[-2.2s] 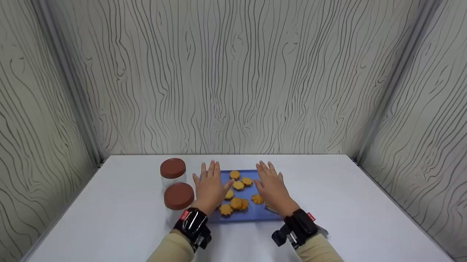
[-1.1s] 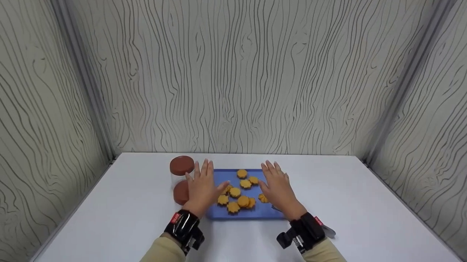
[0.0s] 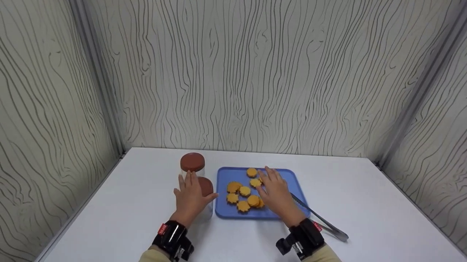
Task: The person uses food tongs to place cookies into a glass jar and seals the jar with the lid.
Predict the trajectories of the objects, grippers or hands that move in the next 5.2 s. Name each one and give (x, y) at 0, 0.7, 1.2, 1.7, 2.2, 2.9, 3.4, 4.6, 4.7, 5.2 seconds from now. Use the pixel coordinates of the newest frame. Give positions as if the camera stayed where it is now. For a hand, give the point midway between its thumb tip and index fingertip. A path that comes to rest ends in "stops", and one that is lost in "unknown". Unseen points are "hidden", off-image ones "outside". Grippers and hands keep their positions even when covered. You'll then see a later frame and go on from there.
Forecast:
left hand: (211, 189) (208, 193) (205, 197) stops
right hand: (264, 185) (258, 190) (246, 193) (224, 193) (208, 195) (199, 195) (196, 193) (194, 199) stops

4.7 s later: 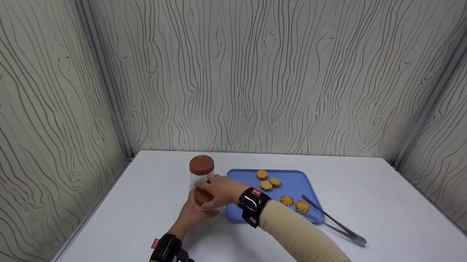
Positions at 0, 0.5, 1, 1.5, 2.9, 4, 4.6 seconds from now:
reddish-brown jar lid: (205, 194) (205, 195) (204, 195) (206, 195) (206, 196) (214, 190) (233, 185)
right hand: (204, 203) (204, 206) (206, 211) (208, 210) (204, 206) (214, 197) (232, 191)

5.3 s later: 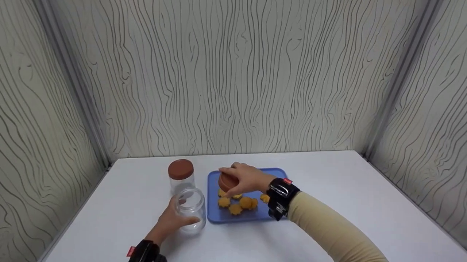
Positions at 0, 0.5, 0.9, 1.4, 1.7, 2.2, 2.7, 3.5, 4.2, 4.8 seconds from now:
reddish-brown jar lid: (229, 183) (240, 183) (249, 181) (257, 182) (261, 182) (273, 182) (283, 182) (300, 183) (309, 186) (311, 191)
right hand: (227, 189) (238, 189) (247, 188) (256, 189) (260, 188) (272, 188) (282, 188) (299, 189) (308, 192) (311, 195)

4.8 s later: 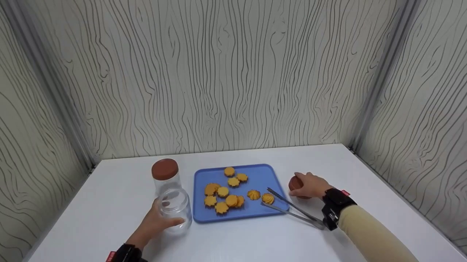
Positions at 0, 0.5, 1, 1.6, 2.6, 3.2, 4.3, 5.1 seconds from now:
right hand: (298, 190) (299, 193) (300, 196) (299, 194) (304, 193) (307, 200) (304, 220) (306, 221)

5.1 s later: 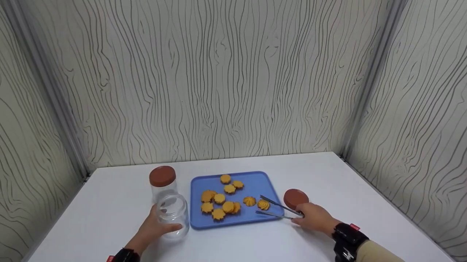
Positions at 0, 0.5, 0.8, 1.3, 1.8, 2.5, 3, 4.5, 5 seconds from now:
metal food tongs: (289, 213) (290, 210) (290, 210) (291, 207) (289, 201) (284, 197) (279, 195) (262, 193) (254, 191)
golden swirl cookie: (263, 205) (263, 205) (263, 204) (264, 199) (262, 191) (257, 185) (252, 184) (234, 182) (226, 181)
right hand: (301, 226) (302, 221) (300, 221) (301, 219) (301, 214) (294, 209) (291, 208) (275, 205) (267, 204)

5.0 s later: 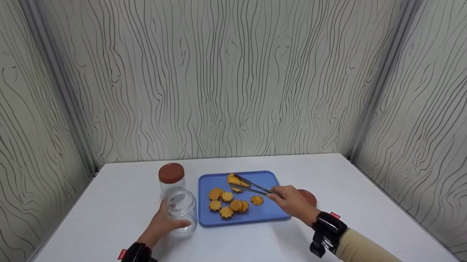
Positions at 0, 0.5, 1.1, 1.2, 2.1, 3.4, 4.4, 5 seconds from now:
metal food tongs: (263, 191) (256, 191) (242, 190) (240, 190) (227, 194) (209, 196) (220, 195) (233, 196)
golden swirl cookie: (234, 180) (227, 182) (214, 180) (211, 180) (197, 186) (180, 191) (181, 219) (181, 219)
right hand: (276, 204) (270, 204) (257, 204) (254, 204) (241, 206) (224, 208) (232, 208) (244, 209)

